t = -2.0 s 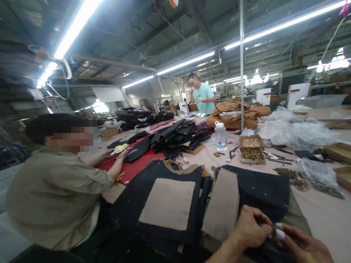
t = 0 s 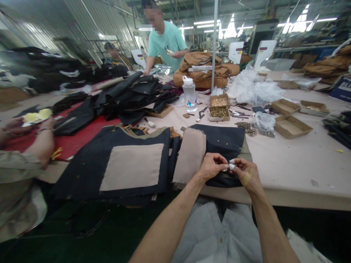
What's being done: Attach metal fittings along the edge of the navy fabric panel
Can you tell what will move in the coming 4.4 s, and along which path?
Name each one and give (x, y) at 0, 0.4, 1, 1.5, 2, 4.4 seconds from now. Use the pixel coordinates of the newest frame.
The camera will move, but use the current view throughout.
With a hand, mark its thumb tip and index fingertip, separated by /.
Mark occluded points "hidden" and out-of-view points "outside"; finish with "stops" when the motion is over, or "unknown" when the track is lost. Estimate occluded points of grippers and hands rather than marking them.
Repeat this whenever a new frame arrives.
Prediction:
left hand: (230, 167)/(227, 164) (230, 166)/(230, 162) (224, 158)/(222, 157) (227, 163)/(224, 162) (231, 168)/(227, 168) unknown
right hand: (230, 164)/(231, 162) (230, 164)/(231, 161) (230, 171)/(227, 167) (233, 169)/(229, 167) (234, 170)/(230, 171) unknown

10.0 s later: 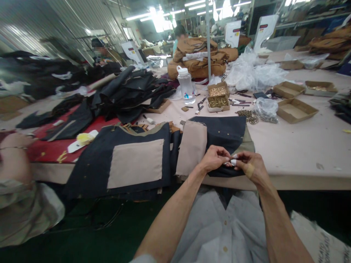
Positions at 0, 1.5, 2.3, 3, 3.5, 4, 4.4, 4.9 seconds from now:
navy fabric panel with beige pocket and olive lining: (216, 144) (217, 142) (216, 143) (217, 142) (217, 142) (212, 144) (210, 142) (208, 141)
left hand: (232, 160)/(232, 159) (222, 153)/(222, 151) (219, 160)/(224, 153) (221, 158)/(222, 160) (220, 156)/(221, 155) (221, 158)/(223, 160) (218, 156)/(219, 157) (216, 155)/(218, 157)
right hand: (232, 162)/(233, 158) (227, 160)/(226, 157) (231, 161)/(230, 157) (230, 163)/(227, 158) (231, 163)/(227, 161) (232, 164)/(227, 160) (250, 137)/(248, 133) (244, 111)/(243, 113)

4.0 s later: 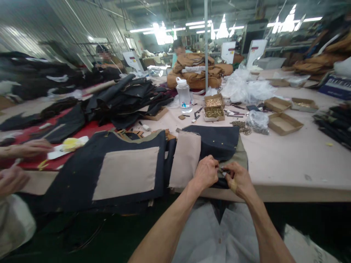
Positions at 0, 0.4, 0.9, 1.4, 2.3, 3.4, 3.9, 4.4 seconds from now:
navy fabric panel with beige pocket and olive lining: (208, 153) (207, 151) (205, 150) (205, 149) (210, 152) (203, 139) (202, 137) (199, 140)
small brass metal fitting: hidden hidden hidden (236, 121) (217, 166) (212, 158) (211, 157) (208, 158)
left hand: (217, 168)/(219, 170) (214, 166)/(215, 167) (212, 164)/(214, 167) (212, 164)/(214, 166) (210, 167)/(214, 164) unknown
right hand: (228, 175)/(222, 170) (244, 147)/(243, 144) (239, 122)/(238, 124) (237, 124)/(238, 123) (221, 168)/(219, 168) (215, 161)/(213, 157) (215, 160)/(215, 155) (214, 160)/(214, 155)

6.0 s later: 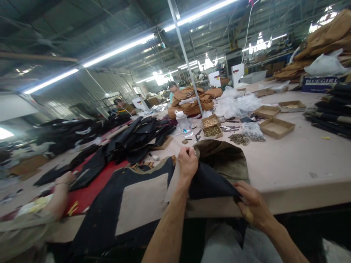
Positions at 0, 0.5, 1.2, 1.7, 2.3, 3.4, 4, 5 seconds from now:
navy fabric panel with beige pocket and olive lining: (210, 175) (207, 185) (218, 184) (219, 185) (220, 189) (222, 203) (224, 212) (234, 187)
left hand: (192, 148)/(194, 152) (201, 152)/(201, 156) (218, 200)/(208, 190) (207, 217)/(207, 223) (206, 213)/(202, 204) (192, 221)/(191, 216) (190, 222)/(192, 230) (215, 155)/(220, 164)
right hand: (239, 199)/(231, 193) (240, 178)/(242, 166) (236, 154)/(230, 149) (247, 156)/(238, 150) (252, 158)/(245, 149) (252, 219)/(236, 209) (255, 244)/(246, 241) (257, 184)/(248, 184)

